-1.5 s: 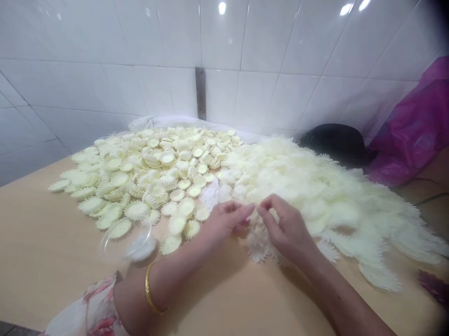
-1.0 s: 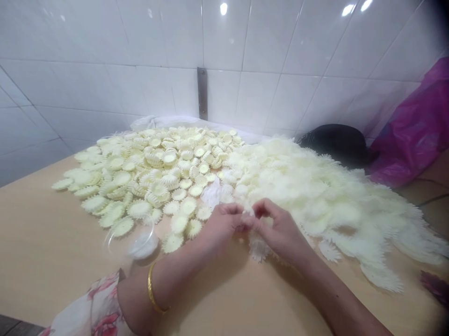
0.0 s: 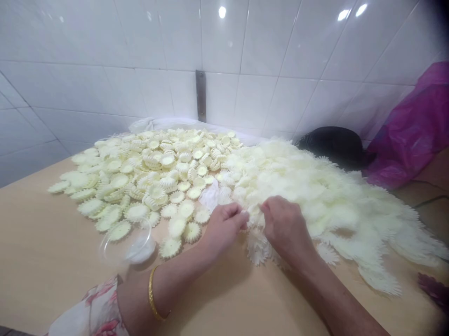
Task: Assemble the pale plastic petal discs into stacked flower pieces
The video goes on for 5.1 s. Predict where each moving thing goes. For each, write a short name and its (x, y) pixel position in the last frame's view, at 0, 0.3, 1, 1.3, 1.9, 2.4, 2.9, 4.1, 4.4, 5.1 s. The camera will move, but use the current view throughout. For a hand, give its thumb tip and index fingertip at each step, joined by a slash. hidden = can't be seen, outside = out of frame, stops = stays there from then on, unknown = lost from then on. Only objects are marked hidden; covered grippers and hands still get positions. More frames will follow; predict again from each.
thin white petal stack: (254, 217) (237, 207) (252, 215) (253, 219) (251, 223) (251, 222) (253, 218) (253, 221) (234, 208) (251, 217)
left hand: (248, 217)/(248, 226) (243, 209)/(239, 219) (258, 225)/(253, 227) (250, 216)/(250, 216) (253, 223)/(247, 225) (252, 212)/(244, 227) (256, 221)/(251, 228) (243, 219)/(238, 226) (232, 205)/(226, 211) (248, 207)/(252, 224)
right hand: (263, 207)/(263, 217) (293, 194)/(290, 194) (253, 213)/(255, 223) (255, 212)/(264, 224) (248, 228)/(261, 233) (253, 217)/(264, 229) (258, 208)/(262, 223) (265, 210)/(269, 221) (285, 197)/(289, 211) (257, 212)/(262, 222)

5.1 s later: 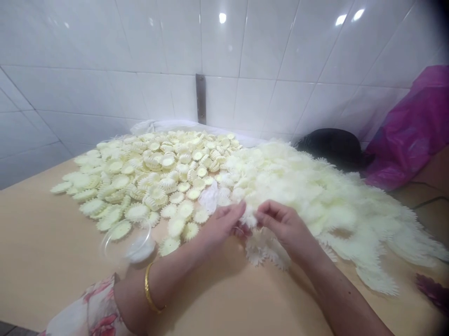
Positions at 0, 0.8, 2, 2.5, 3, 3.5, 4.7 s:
pale yellow petal disc stack: (190, 231) (190, 231) (190, 231) (190, 231) (190, 231) (210, 268) (249, 220)
left hand: (246, 207)/(250, 224) (278, 265)/(280, 224) (257, 276)/(243, 271) (182, 307)/(187, 310) (186, 304)/(193, 303) (194, 300)/(205, 290) (247, 205)/(241, 226)
right hand: (254, 212)/(259, 222) (289, 233)/(292, 203) unknown

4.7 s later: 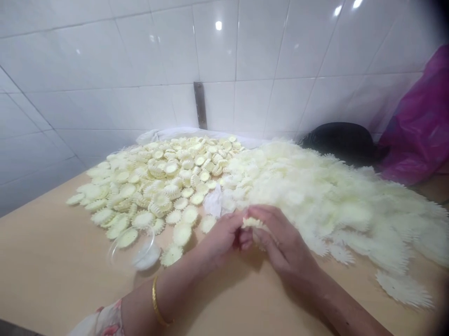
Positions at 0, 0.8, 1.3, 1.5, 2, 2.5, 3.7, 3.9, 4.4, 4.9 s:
pale yellow petal disc stack: (253, 224) (256, 230) (251, 223) (254, 225) (255, 229) (255, 236) (256, 236) (249, 241) (256, 244) (260, 245)
left hand: (249, 209)/(245, 231) (255, 222)/(260, 221) (254, 221)/(253, 224) (257, 227)/(250, 230) (256, 225)/(250, 225) (251, 232)/(250, 241) (151, 265)/(151, 259) (196, 267)/(208, 263) (255, 228)/(257, 245) (260, 235)/(257, 244)
right hand: (262, 229)/(250, 215) (258, 226)/(251, 238) (253, 227)/(249, 230) (257, 224)/(255, 228) (260, 221)/(255, 220) (261, 229)/(263, 241) (260, 228)/(259, 235) (254, 237)/(251, 242) (258, 235)/(258, 243) (269, 234)/(265, 245)

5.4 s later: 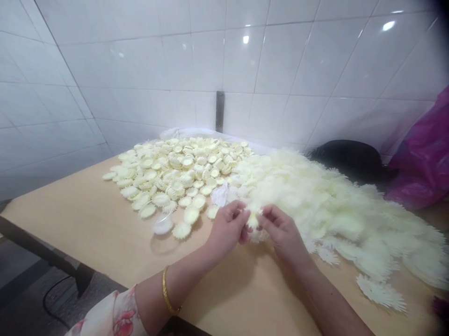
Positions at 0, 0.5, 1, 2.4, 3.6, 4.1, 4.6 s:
pale yellow petal disc stack: (253, 218) (253, 223) (258, 213) (263, 209) (256, 208) (256, 209) (267, 216)
left hand: (253, 211)/(250, 218) (252, 215)/(246, 224) (177, 221)/(168, 219) (261, 207)/(262, 209) (254, 205)/(259, 205) (253, 206)/(251, 206) (269, 210)/(272, 221)
right hand: (258, 214)/(260, 220) (259, 217)/(262, 228) (264, 213)/(265, 220) (269, 205)/(270, 215) (260, 214)/(252, 199) (255, 216)/(254, 198) (273, 210)/(266, 214)

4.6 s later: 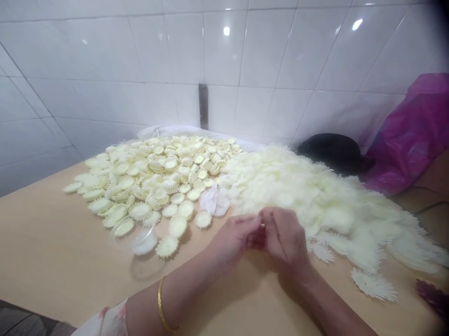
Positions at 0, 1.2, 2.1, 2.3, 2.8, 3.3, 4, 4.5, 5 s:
pale yellow petal disc stack: (262, 222) hidden (249, 221) (244, 216) (255, 214) (251, 209) (256, 210) (254, 219) (264, 215)
left hand: (265, 217)/(268, 228) (235, 197)/(274, 211) (260, 211)/(265, 207) (249, 207)/(252, 207) (260, 216)/(252, 202) (249, 211)/(246, 204) (260, 216)/(260, 216) (255, 225)/(247, 237) (263, 213)/(259, 221)
right hand: (268, 215)/(260, 220) (231, 249)/(233, 215) (248, 222)/(255, 193) (245, 222)/(250, 199) (259, 220)/(253, 215) (257, 220)/(251, 199) (260, 220)/(257, 212) (256, 229)/(248, 208) (267, 219)/(265, 229)

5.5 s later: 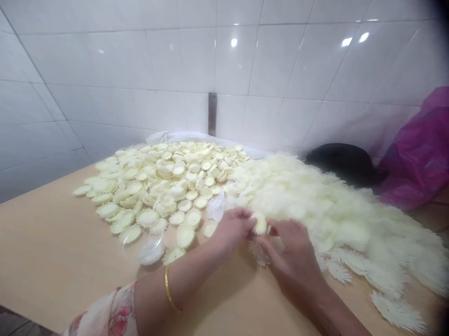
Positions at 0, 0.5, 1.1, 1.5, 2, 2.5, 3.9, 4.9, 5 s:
pale yellow petal disc stack: (260, 225) (265, 226) (270, 230) (280, 232) (274, 228) (259, 227) (273, 228) (275, 233) (271, 232)
left hand: (263, 222)/(255, 221) (265, 221)/(264, 219) (269, 228)/(269, 231) (273, 231)/(271, 234) (267, 223)/(272, 235) (257, 211)/(268, 222) (265, 218)/(266, 228) (272, 223)/(265, 227) (270, 229)/(263, 225)
right hand: (262, 237)/(265, 226) (269, 230)/(263, 220) (273, 225)/(278, 246) (287, 221)/(277, 224) (279, 227)/(268, 216) (263, 234)/(255, 217) (274, 228)/(270, 237) (271, 233)/(266, 226) (267, 235)/(265, 215)

